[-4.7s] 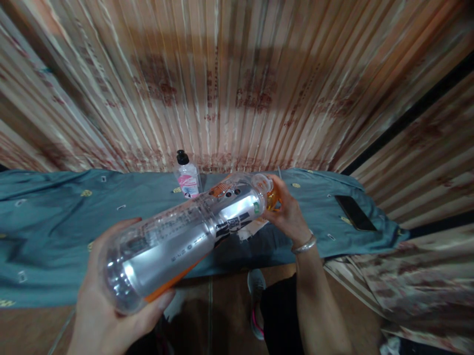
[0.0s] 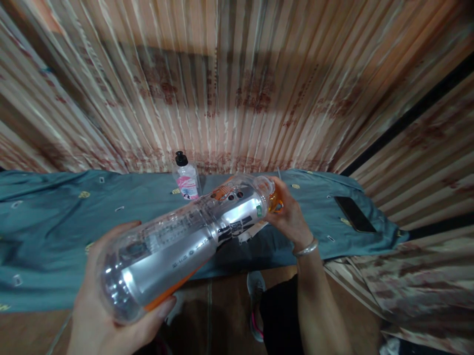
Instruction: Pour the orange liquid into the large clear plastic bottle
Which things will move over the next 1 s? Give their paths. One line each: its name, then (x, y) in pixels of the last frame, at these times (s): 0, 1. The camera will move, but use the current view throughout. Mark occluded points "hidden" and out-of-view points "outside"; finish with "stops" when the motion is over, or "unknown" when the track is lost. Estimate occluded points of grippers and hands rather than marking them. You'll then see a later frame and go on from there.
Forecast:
large clear plastic bottle with silver label: (185, 245) (183, 254)

